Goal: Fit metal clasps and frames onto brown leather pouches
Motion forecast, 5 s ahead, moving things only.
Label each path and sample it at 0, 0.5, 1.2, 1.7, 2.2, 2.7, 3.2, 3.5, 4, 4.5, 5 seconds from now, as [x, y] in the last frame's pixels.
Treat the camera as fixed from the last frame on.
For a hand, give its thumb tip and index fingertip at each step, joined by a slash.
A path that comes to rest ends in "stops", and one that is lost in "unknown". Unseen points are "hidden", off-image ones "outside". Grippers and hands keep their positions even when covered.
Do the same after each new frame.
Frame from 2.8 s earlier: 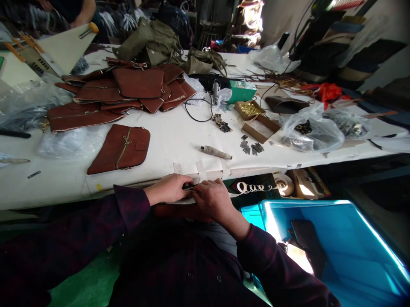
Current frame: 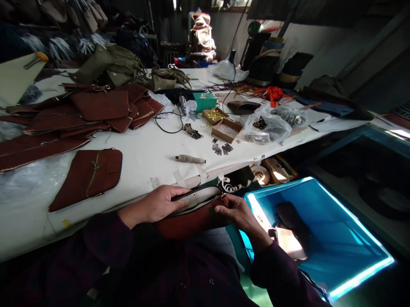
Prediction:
brown leather pouch: [90, 177] [90, 177] [90, 177] [87, 171] [66, 156] [123, 174] [120, 169] stops
gold metal clasp: hidden hidden hidden hidden hidden hidden [187, 125] [166, 128] [115, 170] [121, 178] [115, 182]
left hand: [190, 202]/[196, 196] [192, 194]/[188, 201] [149, 178]/[154, 182] [150, 178]/[153, 180] [77, 174]/[60, 158] [107, 168]/[109, 170] [104, 172]/[95, 166] [110, 163]/[109, 155] [112, 172]/[123, 169] [115, 177]/[124, 173] [109, 180]/[123, 183]
right hand: [214, 206]/[224, 209] [212, 213]/[216, 215] [215, 176]/[216, 179] [109, 156]/[119, 147] [85, 134]/[97, 137] [152, 133]/[153, 128] [190, 129]/[190, 126] [166, 130]/[166, 125] [106, 178]/[107, 167] [117, 172]/[121, 172] [114, 177]/[117, 175]

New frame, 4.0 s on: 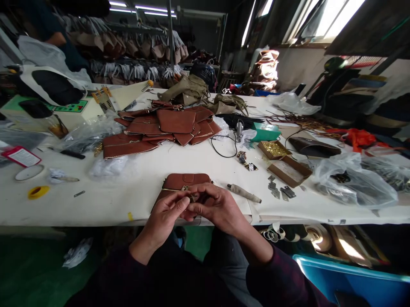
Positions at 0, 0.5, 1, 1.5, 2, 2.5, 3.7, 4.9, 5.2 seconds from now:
gold metal clasp: [192, 198] [194, 206] [190, 210] [190, 214] [191, 214] [189, 206] [193, 209] [197, 200] [198, 192]
left hand: [190, 199]/[193, 195] [192, 205]/[193, 199] [188, 208]/[192, 211] [187, 207]/[192, 221] [188, 209]/[187, 205] [187, 202]/[189, 211] [193, 202]/[192, 200] [194, 200]/[192, 197] [184, 185]/[182, 173]
right hand: [188, 206]/[187, 192] [196, 202]/[194, 199] [194, 208]/[194, 204] [193, 207]/[193, 212] [197, 216]/[197, 212] [188, 214]/[189, 212] [199, 212]/[194, 216] [199, 201]/[199, 206] [200, 192]/[200, 197]

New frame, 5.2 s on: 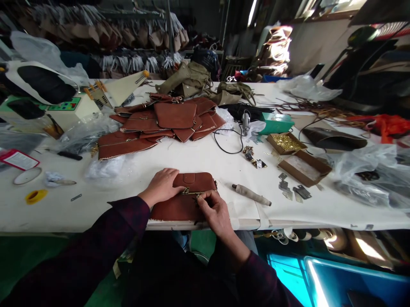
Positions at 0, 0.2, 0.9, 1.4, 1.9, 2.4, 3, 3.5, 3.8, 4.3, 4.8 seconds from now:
brown leather pouch: [183, 196] [182, 198] [180, 210] [180, 219] [183, 223] [186, 234] [184, 238] [187, 242] [189, 237] [187, 246] [184, 249]
gold metal clasp: [197, 196] [199, 195] [196, 198] [192, 197] [195, 205] [199, 212] [196, 213] [195, 216] [194, 216] [195, 216] [191, 217]
left hand: [183, 186]/[181, 173] [184, 187]/[182, 175] [178, 191]/[177, 186] [180, 205]/[188, 193] [185, 215]/[196, 200] [190, 226]/[202, 215] [190, 223]/[190, 221] [191, 225]/[198, 222] [193, 224]/[202, 213] [194, 224]/[201, 211] [189, 227]/[200, 210]
right hand: [199, 197]/[200, 202] [200, 196]/[201, 202] [197, 199]/[199, 203] [193, 201]/[193, 204] [198, 209]/[198, 215] [200, 218]/[201, 223] [198, 217]/[201, 225] [197, 221]/[201, 227] [196, 218]/[198, 221] [193, 214]/[200, 220] [190, 218]/[198, 227]

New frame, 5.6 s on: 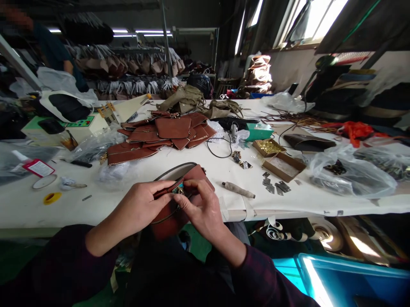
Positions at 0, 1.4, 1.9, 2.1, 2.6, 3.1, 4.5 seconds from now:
small grey metal backing plate: hidden hidden hidden hidden hidden [267, 184] [197, 214]
left hand: [173, 193]/[180, 183] [195, 247]/[196, 222] [201, 247]/[203, 219] [202, 248]/[203, 220] [194, 236]/[202, 222] [194, 234]/[202, 221] [196, 237]/[199, 218]
right hand: [175, 196]/[182, 187] [205, 220]/[206, 224] [206, 220]/[208, 225] [206, 220]/[208, 226] [239, 201]/[239, 204] [266, 186]/[270, 186] [200, 213]/[195, 214]

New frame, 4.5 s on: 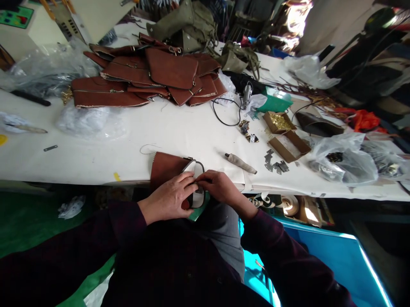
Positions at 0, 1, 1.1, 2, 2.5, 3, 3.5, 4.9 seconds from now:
brown leather pouch: [176, 176] [176, 176] [175, 175] [174, 173] [174, 174] [177, 178] [225, 233] [211, 198]
tape-wrapped hand tool: [241, 163] [237, 153] [230, 165] [221, 171] [210, 179] [210, 204] [224, 189] [189, 162]
left hand: [195, 207]/[200, 189] [196, 207]/[200, 189] [196, 204]/[200, 189] [194, 204]/[199, 186] [194, 204]/[202, 184] [198, 213]/[203, 190] [203, 205]/[203, 202] [213, 201]/[204, 196]
right hand: [200, 183]/[195, 183] [236, 153]/[232, 149] [244, 146]/[228, 152] [210, 162]/[211, 176] [202, 170]/[205, 182] [201, 203]/[202, 206] [232, 213]/[229, 210] [187, 172]/[190, 166]

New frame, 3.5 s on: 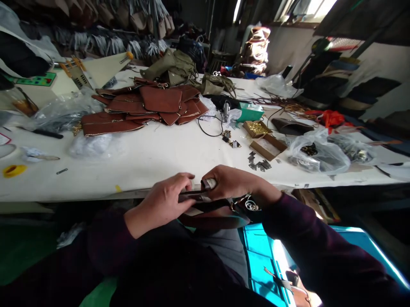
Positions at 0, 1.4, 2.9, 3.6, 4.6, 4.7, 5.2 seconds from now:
brown leather pouch: [208, 215] [201, 195] [200, 200] [200, 202] hidden hidden [202, 194]
small grey metal backing plate: hidden hidden [189, 186] [187, 190] hidden hidden [198, 179]
tape-wrapped hand tool: [208, 184] [181, 169] [199, 175] hidden [215, 153] stops
left hand: [190, 197]/[189, 193] [203, 198]/[196, 197] [201, 198]/[196, 197] [193, 207]/[185, 205] unknown
right hand: [212, 198]/[210, 196] [178, 175]/[180, 171] [184, 157]/[191, 172] [195, 149]/[201, 154] [258, 196]/[259, 200] [258, 196]/[259, 200] [261, 195]/[257, 200]

